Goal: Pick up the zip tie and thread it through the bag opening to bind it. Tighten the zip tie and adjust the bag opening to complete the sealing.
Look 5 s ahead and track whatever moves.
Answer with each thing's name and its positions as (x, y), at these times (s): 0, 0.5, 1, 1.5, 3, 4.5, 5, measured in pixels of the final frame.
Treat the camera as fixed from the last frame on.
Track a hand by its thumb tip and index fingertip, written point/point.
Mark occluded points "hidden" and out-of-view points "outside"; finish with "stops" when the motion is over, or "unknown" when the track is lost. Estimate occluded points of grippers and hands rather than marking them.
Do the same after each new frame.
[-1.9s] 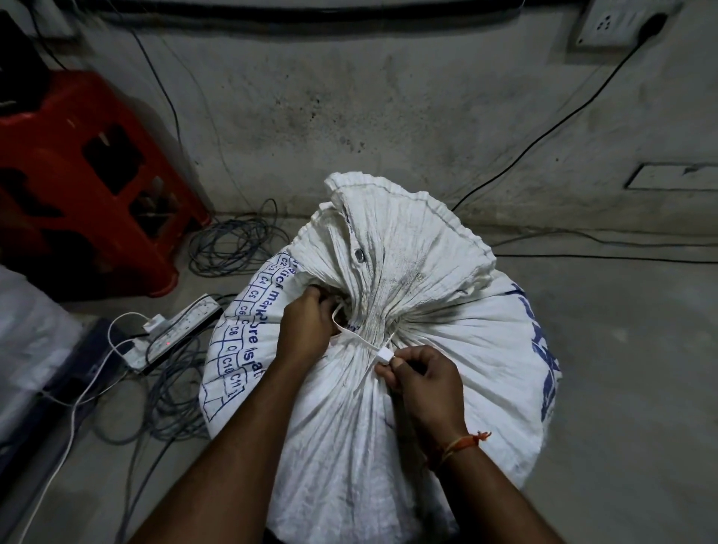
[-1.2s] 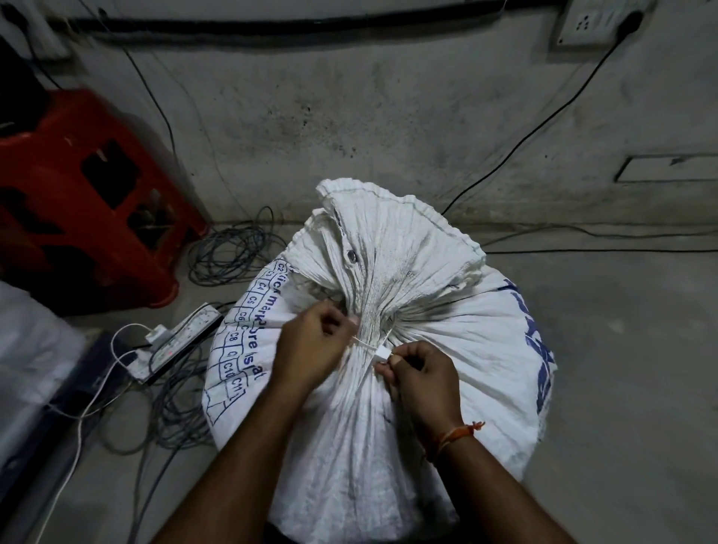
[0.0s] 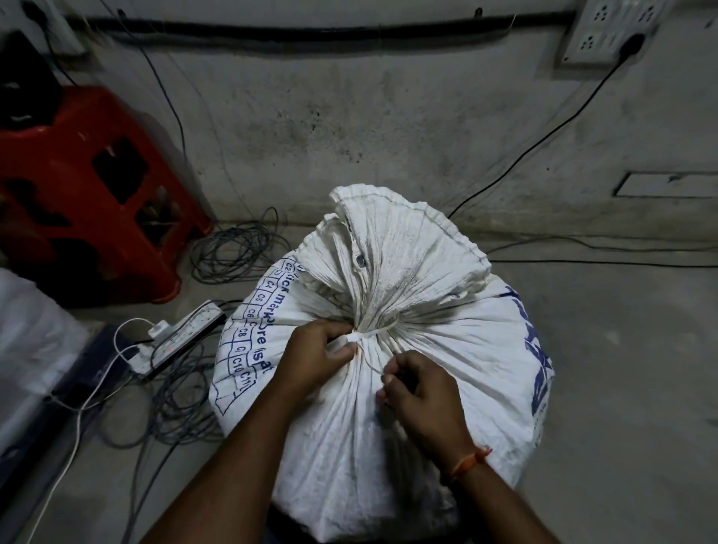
white woven sack: (379, 361) (379, 361) (379, 361) (379, 361) (379, 361) (388, 322) (393, 332)
white zip tie with tag: (355, 338) (359, 335) (367, 336) (366, 331) (371, 332) (368, 316) (368, 316)
left hand: (359, 346)/(356, 331) (360, 342)/(363, 329) (360, 335)/(369, 330) (359, 331)/(370, 327) (367, 334)/(379, 322) (431, 188)/(408, 179) (410, 160)/(391, 198)
right hand: (389, 380)/(386, 375) (366, 360)/(371, 361) (381, 359)/(386, 366) (355, 342)/(375, 328) (369, 342)/(379, 331) (433, 181)/(415, 184) (485, 190)/(499, 154)

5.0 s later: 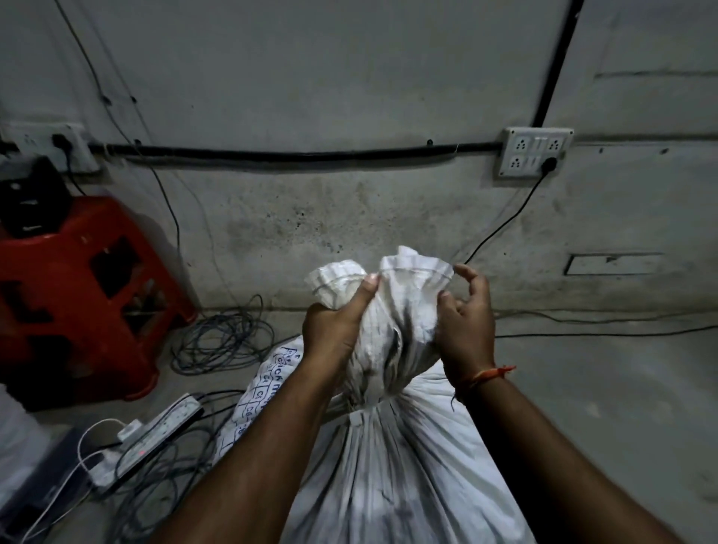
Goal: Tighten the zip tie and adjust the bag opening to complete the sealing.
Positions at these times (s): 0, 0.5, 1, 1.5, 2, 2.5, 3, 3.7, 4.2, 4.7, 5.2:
white woven sack: (376, 424) (384, 442) (372, 451) (373, 451) (369, 455) (369, 457) (369, 460) (371, 461) (381, 421) (485, 61) outside
left hand: (382, 274)/(369, 300) (379, 311)/(385, 328) (411, 396)/(361, 308) (372, 323)/(349, 356) (383, 379)/(340, 337) (371, 432)/(350, 407) (337, 456)/(345, 395) (347, 455)/(341, 408) (350, 382)/(335, 374) outside outside
right hand: (445, 292)/(451, 264) (368, 375)/(364, 301) (380, 347)/(382, 351) (380, 325)/(390, 311) (375, 360)/(370, 368) (372, 388)/(375, 400) (414, 513)/(392, 400) (395, 450)/(392, 406) (412, 393)/(412, 374) outside outside

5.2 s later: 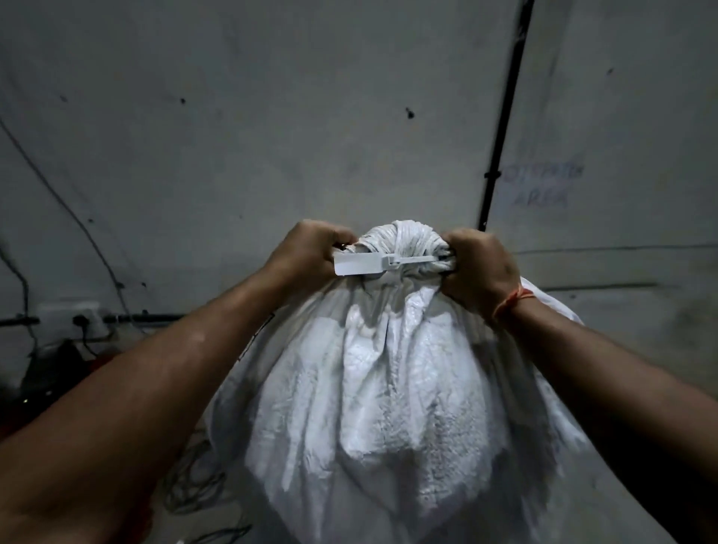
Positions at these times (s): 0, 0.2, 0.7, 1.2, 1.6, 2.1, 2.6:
white woven sack: (395, 381) (435, 363) (615, 339) outside (693, 328) (616, 393) (573, 454)
left hand: (361, 263)/(355, 254) (390, 240)/(391, 235) (565, 229)/(564, 225) (680, 234)/(672, 229) (649, 266)/(650, 258) (581, 367)/(572, 360) (547, 446)/(545, 442)
right hand: (431, 263)/(445, 258) (470, 245)/(483, 243) (660, 238)/(659, 238) outside (711, 270)/(707, 266) (615, 365)/(609, 364) (592, 453)/(583, 443)

